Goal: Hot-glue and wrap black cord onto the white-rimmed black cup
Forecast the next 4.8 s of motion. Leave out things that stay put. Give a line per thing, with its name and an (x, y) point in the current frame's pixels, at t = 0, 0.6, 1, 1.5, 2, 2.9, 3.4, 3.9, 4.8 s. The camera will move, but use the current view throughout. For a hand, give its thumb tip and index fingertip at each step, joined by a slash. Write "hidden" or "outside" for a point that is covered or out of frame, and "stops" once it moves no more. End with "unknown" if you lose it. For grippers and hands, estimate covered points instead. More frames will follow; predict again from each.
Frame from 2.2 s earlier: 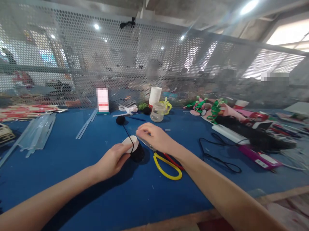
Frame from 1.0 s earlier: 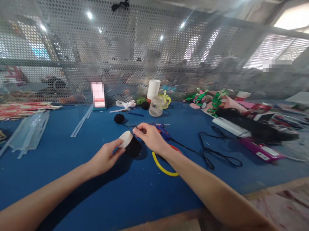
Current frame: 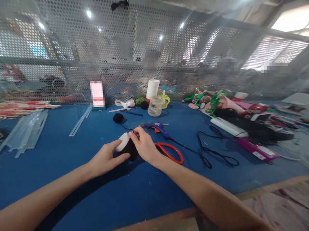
white-rimmed black cup: (128, 146) (129, 149) (130, 149) (127, 152) (130, 150) (130, 153) (130, 149) stops
blue hot glue gun: (157, 128) (157, 128) (157, 128) (157, 128) (157, 128) (157, 128) (157, 128) (153, 118) (148, 140)
ball of black cord: (118, 118) (118, 118) (118, 118) (118, 118) (118, 118) (113, 104) (116, 106) stops
left hand: (129, 153)/(127, 149) (128, 154)/(130, 152) (128, 156)/(130, 154) (129, 159)/(131, 154) (129, 153)/(128, 159) (127, 156)/(115, 163) (126, 153)/(117, 161) unknown
right hand: (130, 132)/(133, 136) (133, 135)/(135, 139) (133, 136)/(135, 141) (129, 140)/(131, 143) (129, 138)/(130, 140) (119, 101)/(117, 97) (149, 123)/(151, 127) (159, 127)/(159, 122) (149, 149)/(150, 155)

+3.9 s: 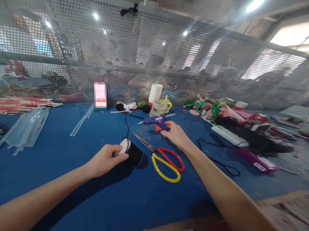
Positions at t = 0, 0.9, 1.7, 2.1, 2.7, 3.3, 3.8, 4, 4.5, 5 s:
blue hot glue gun: (156, 122) (153, 145) (153, 147) (154, 147) (153, 143) (154, 142) (155, 141) (155, 140) (155, 142) (153, 148)
right hand: (162, 131)/(161, 126) (152, 153)/(153, 160) (151, 156)/(148, 157) (152, 153)/(149, 157) (153, 152)/(150, 155) (152, 152)/(153, 156) (153, 150)/(163, 161) (153, 150)/(163, 161) (153, 151)/(158, 160) (151, 156)/(152, 161)

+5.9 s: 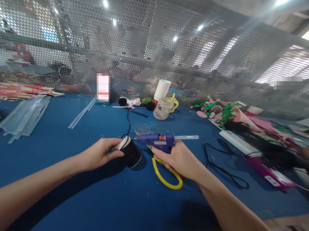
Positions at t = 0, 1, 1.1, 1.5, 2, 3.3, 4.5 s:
blue hot glue gun: (158, 141) (159, 141) (158, 142) (160, 144) (160, 143) (162, 128) hidden
left hand: (126, 152)/(127, 152) (125, 152)/(128, 152) (126, 152)/(128, 152) (126, 153)/(128, 151) (126, 153)/(128, 151) (126, 155)/(117, 159) (127, 157)/(119, 159)
right hand: (154, 149)/(167, 164) (154, 152)/(164, 162) (154, 152)/(165, 162) (154, 153)/(165, 163) (154, 153)/(165, 163) (158, 128)/(162, 136) (134, 135)/(137, 134)

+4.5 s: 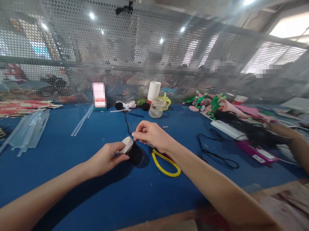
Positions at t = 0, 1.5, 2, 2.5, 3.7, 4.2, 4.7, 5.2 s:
white-rimmed black cup: (132, 151) (137, 160) (137, 159) (134, 152) (133, 148) (139, 154) (133, 147) (131, 145)
left hand: (129, 155)/(123, 158) (131, 161)/(131, 164) (130, 160)/(131, 161) (129, 156)/(130, 156) (129, 151)/(126, 157) (131, 156)/(129, 161) (128, 149)/(124, 154) (126, 147)/(123, 152)
right hand: (132, 134)/(136, 133) (140, 139)/(140, 139) (141, 138)/(138, 146) (134, 158)/(130, 142) (131, 153)/(130, 134) (145, 125)/(141, 125) (160, 134)/(159, 130) (152, 141)/(148, 141)

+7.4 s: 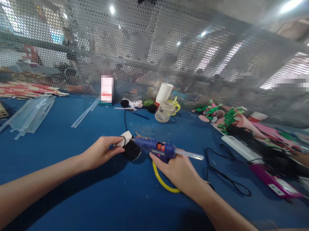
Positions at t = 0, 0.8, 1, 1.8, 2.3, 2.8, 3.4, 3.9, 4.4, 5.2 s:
blue hot glue gun: (157, 148) (158, 145) (158, 147) (157, 147) (152, 153) (158, 144) (160, 132) (157, 134) (173, 140) (173, 140)
right hand: (154, 158)/(148, 156) (160, 155)/(148, 152) (156, 154)/(150, 154) (159, 156)/(148, 155) (150, 157)/(145, 158) (156, 150)/(150, 154) (156, 138)/(159, 139) (159, 134)/(161, 138) (123, 137)/(124, 138) (140, 129)/(142, 134)

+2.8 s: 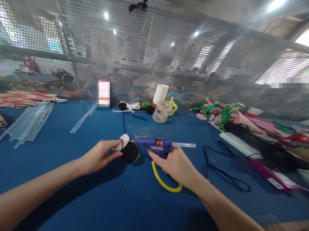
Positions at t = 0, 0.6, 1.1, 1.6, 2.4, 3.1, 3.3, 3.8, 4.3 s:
blue hot glue gun: (155, 145) (157, 133) (155, 135) (168, 141) stops
left hand: (123, 151)/(118, 155) (123, 152)/(118, 155) (122, 152)/(126, 134) (122, 152)/(125, 144) (122, 152)/(126, 135) (122, 154)/(128, 137) (123, 154)/(128, 139) (123, 154)/(129, 148) (125, 160)/(129, 143)
right hand: (154, 152)/(148, 156) (154, 139)/(157, 140) (158, 135)/(160, 139) (121, 141)/(122, 142) (137, 131)/(140, 136) (139, 134)/(142, 138) (136, 133)/(140, 137) (132, 134)/(134, 137) (131, 135)/(133, 139)

